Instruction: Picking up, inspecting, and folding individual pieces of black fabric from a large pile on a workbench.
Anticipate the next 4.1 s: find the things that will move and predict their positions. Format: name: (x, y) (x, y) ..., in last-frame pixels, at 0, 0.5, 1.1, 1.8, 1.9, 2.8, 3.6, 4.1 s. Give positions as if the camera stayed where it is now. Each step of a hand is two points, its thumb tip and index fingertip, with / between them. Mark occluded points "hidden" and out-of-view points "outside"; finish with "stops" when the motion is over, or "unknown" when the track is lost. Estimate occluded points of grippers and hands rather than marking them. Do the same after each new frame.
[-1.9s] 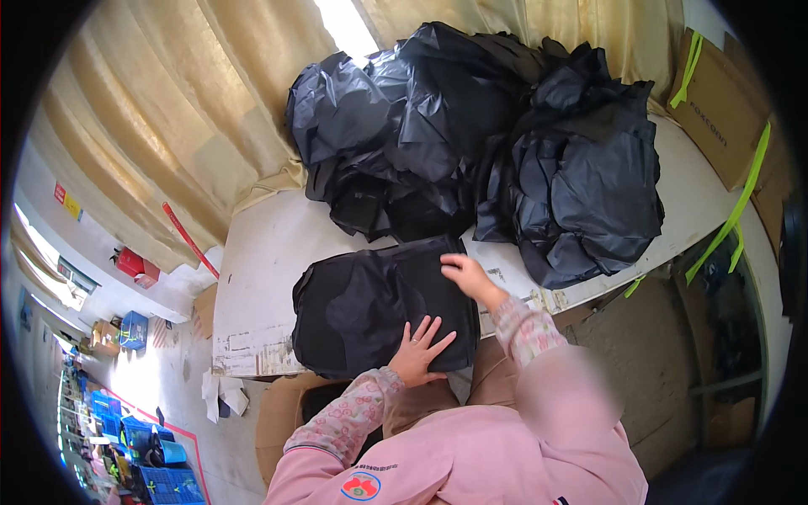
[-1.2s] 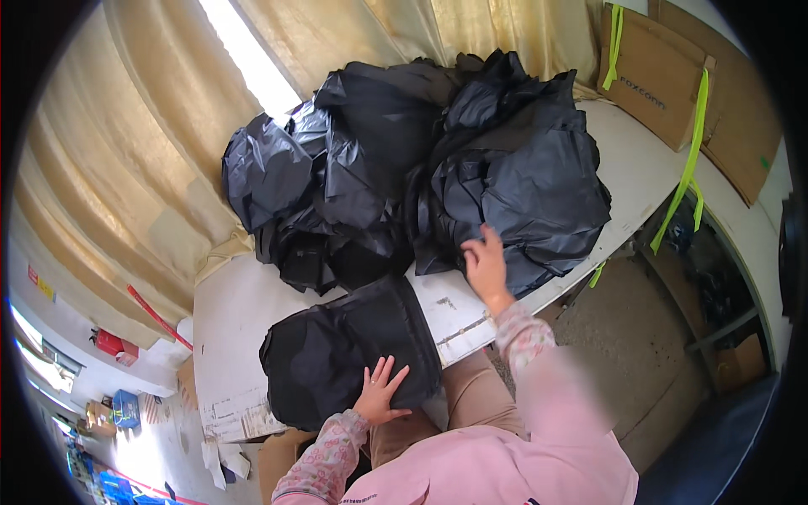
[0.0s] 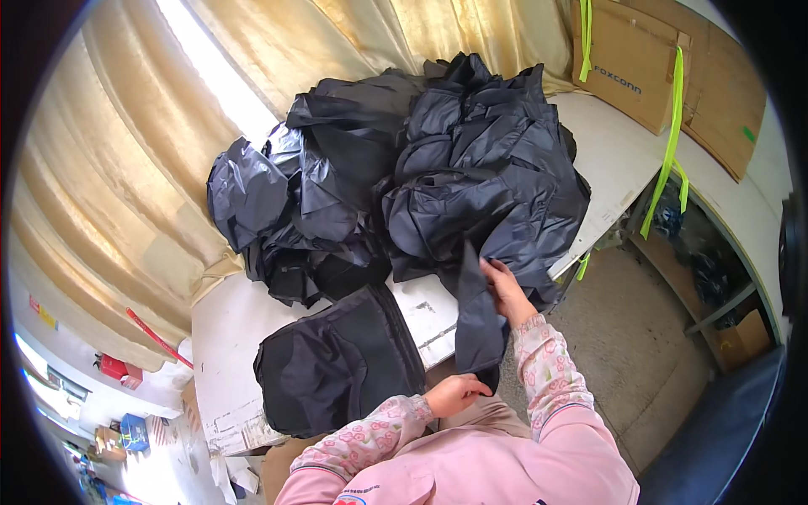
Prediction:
black fabric panel with mesh ends: (495, 297) (451, 355) (429, 375) (385, 370) (389, 369) (404, 285) (400, 349) (371, 354)
left hand: (479, 397)/(490, 391) (407, 326)/(407, 286) (370, 381)/(421, 348) (331, 294)/(351, 304) (320, 295)/(344, 302) (402, 363)/(419, 344) (313, 369)/(351, 354) (234, 350)/(261, 334)
right hand: (488, 263)/(489, 262) (436, 361)/(425, 364) (467, 309)/(462, 299) (434, 337)/(430, 300) (433, 343)/(435, 309) (466, 189)/(451, 194) (491, 250)/(496, 250) (483, 247)/(487, 245)

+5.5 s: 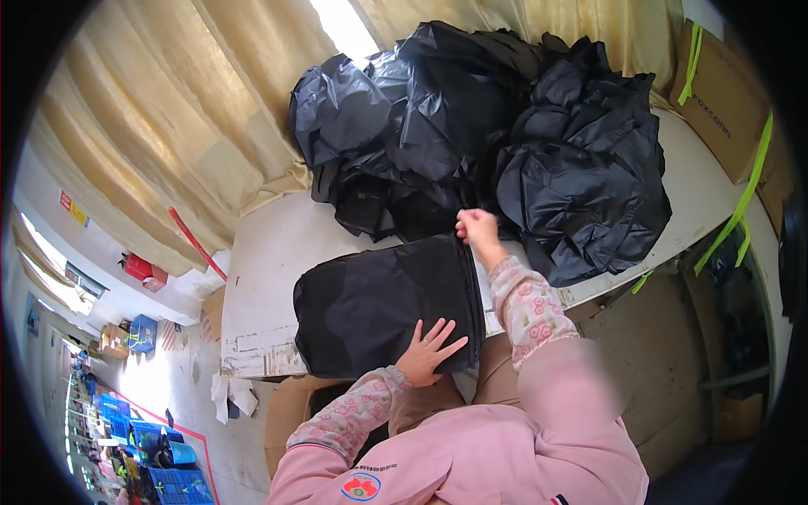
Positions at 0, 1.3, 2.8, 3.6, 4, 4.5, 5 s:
black fabric panel with mesh ends: (385, 307) (413, 302) stops
black fabric panel with mesh ends: (581, 208) (607, 197) (544, 338) (539, 341) (520, 359) (597, 315) (572, 249)
right hand: (464, 213)/(465, 219) (594, 151)/(593, 152) (549, 247)/(549, 234) (503, 290)/(509, 263) (530, 294)/(539, 275) (583, 224)/(594, 217) (646, 145)/(625, 145)

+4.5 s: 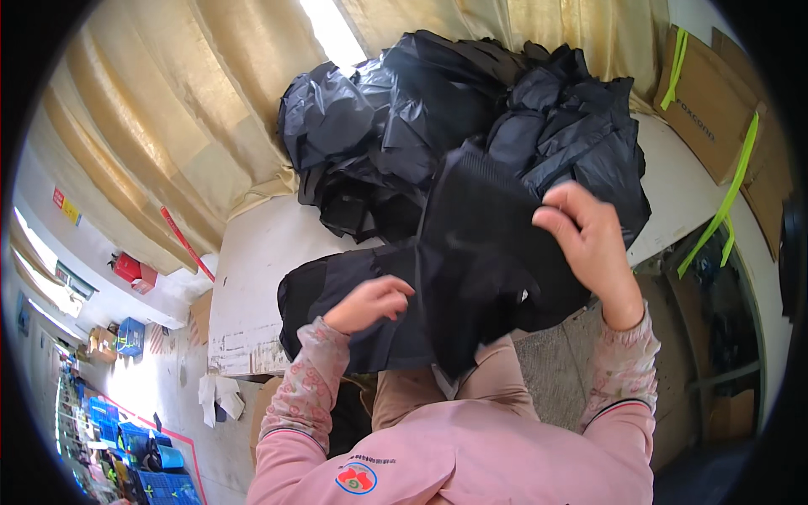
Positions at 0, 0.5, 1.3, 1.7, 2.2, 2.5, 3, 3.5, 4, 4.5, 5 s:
black fabric panel with mesh ends: (492, 259) (492, 212) (427, 291) (351, 271) (348, 304) (355, 301) (356, 300) (367, 297) stops
black fabric panel with mesh ends: (591, 170) (591, 170) (591, 170) (591, 170) (591, 170) (591, 170) (591, 170) (591, 170) (591, 170) (591, 170) (610, 194)
left hand: (399, 304)/(405, 295) (451, 297)/(475, 301) (313, 283)/(345, 266) (246, 277)/(247, 262) (425, 380)/(435, 333) (417, 373)/(440, 334) (419, 377)/(440, 337) (420, 376)/(442, 337) (414, 371)/(432, 334) (428, 365)/(432, 325) (423, 352)/(428, 315)
right hand: (536, 215)/(547, 209) (587, 137)/(568, 139) (554, 223)/(560, 222) (465, 273)/(465, 232) (425, 297)/(440, 284) (419, 247)/(426, 256) (427, 233)/(434, 238) (436, 217)/(441, 221) (412, 231)/(421, 231) (466, 261)/(465, 255) (552, 224)/(554, 220)

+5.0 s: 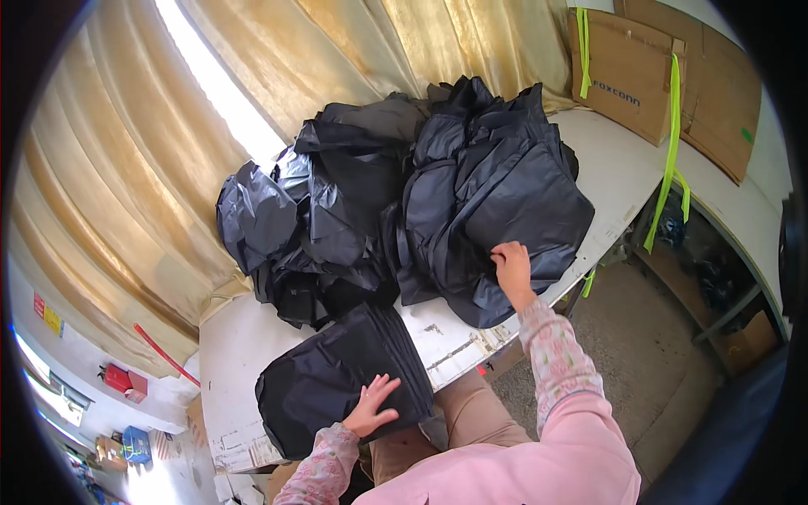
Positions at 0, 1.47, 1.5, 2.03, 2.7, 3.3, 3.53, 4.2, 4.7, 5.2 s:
black fabric panel with mesh ends: (518, 234) (420, 408) (417, 414) (429, 413) (419, 404) (390, 389) (371, 381) (403, 362) (424, 310) (413, 357)
left hand: (401, 416)/(398, 381) (406, 368)/(396, 302) (406, 370)/(401, 306) (396, 335)/(403, 310) (402, 388)/(415, 366) (370, 342)/(374, 329) (334, 325)/(337, 316) (375, 350)/(376, 327) (428, 366)/(457, 364) (362, 357)/(394, 358)
right hand: (496, 261)/(497, 256) (457, 361)/(456, 365) (459, 362)/(458, 370) (517, 422)/(490, 384) (495, 319)/(492, 304) (451, 341)/(447, 329) (459, 337)/(462, 325) (478, 287)/(475, 273) (502, 229)/(481, 214) (477, 292)/(480, 283)

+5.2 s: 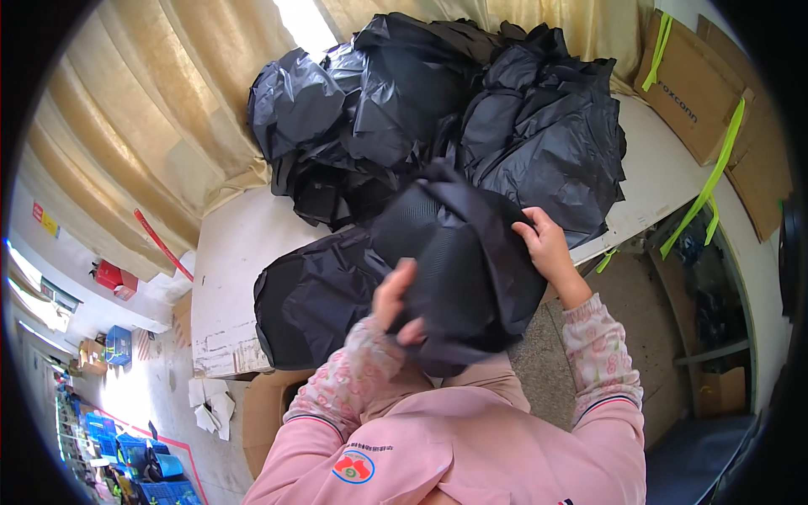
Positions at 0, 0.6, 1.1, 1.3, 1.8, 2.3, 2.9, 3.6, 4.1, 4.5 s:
black fabric panel with mesh ends: (457, 271) (337, 247) (335, 293) (332, 293) (341, 291) (347, 287) stops
black fabric panel with mesh ends: (555, 174) (555, 174) (555, 174) (555, 174) (555, 174) (555, 174) (582, 188) (582, 273) (652, 273) (595, 321)
left hand: (395, 262)/(430, 271) (202, 253)/(209, 240) (396, 348)/(394, 306) (413, 360)/(420, 318) (405, 357)/(417, 319) (403, 357)/(416, 319) (421, 356)/(425, 314) (491, 326)/(498, 294) (439, 279)/(411, 211) (452, 289)/(473, 253)
right hand: (523, 226)/(527, 219) (465, 239)/(466, 186) (411, 288)/(424, 273) (400, 252)/(408, 256) (390, 233)/(401, 237) (394, 253)/(391, 233) (519, 227)/(525, 220) (518, 273)/(522, 271) (497, 279)/(496, 272) (491, 326)/(486, 310)

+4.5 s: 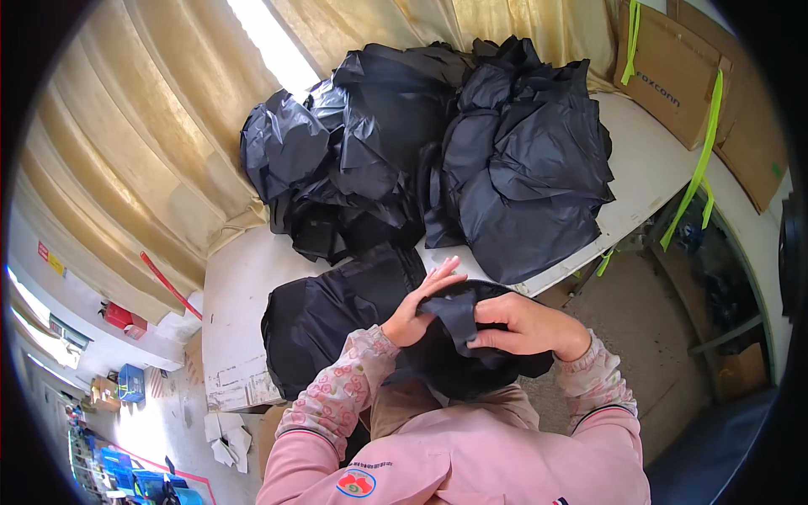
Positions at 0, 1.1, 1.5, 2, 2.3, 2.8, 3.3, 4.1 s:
black fabric panel with mesh ends: (470, 338) (403, 319) (334, 320) (435, 286) (468, 218) (436, 243) (405, 291) (348, 328)
left hand: (444, 312)/(460, 275) (414, 269)/(424, 263) (371, 266)/(371, 260) (388, 284)/(390, 271) (433, 352)/(443, 332) (464, 289)/(481, 283) (313, 292)/(344, 297) (287, 312)/(275, 295)
right hand: (478, 344)/(473, 329) (465, 288)/(460, 267) (474, 305)/(480, 279) (496, 224)/(504, 214) (535, 154)/(532, 152) (532, 178)/(518, 169) (520, 223)/(529, 220) (432, 330)/(433, 317)

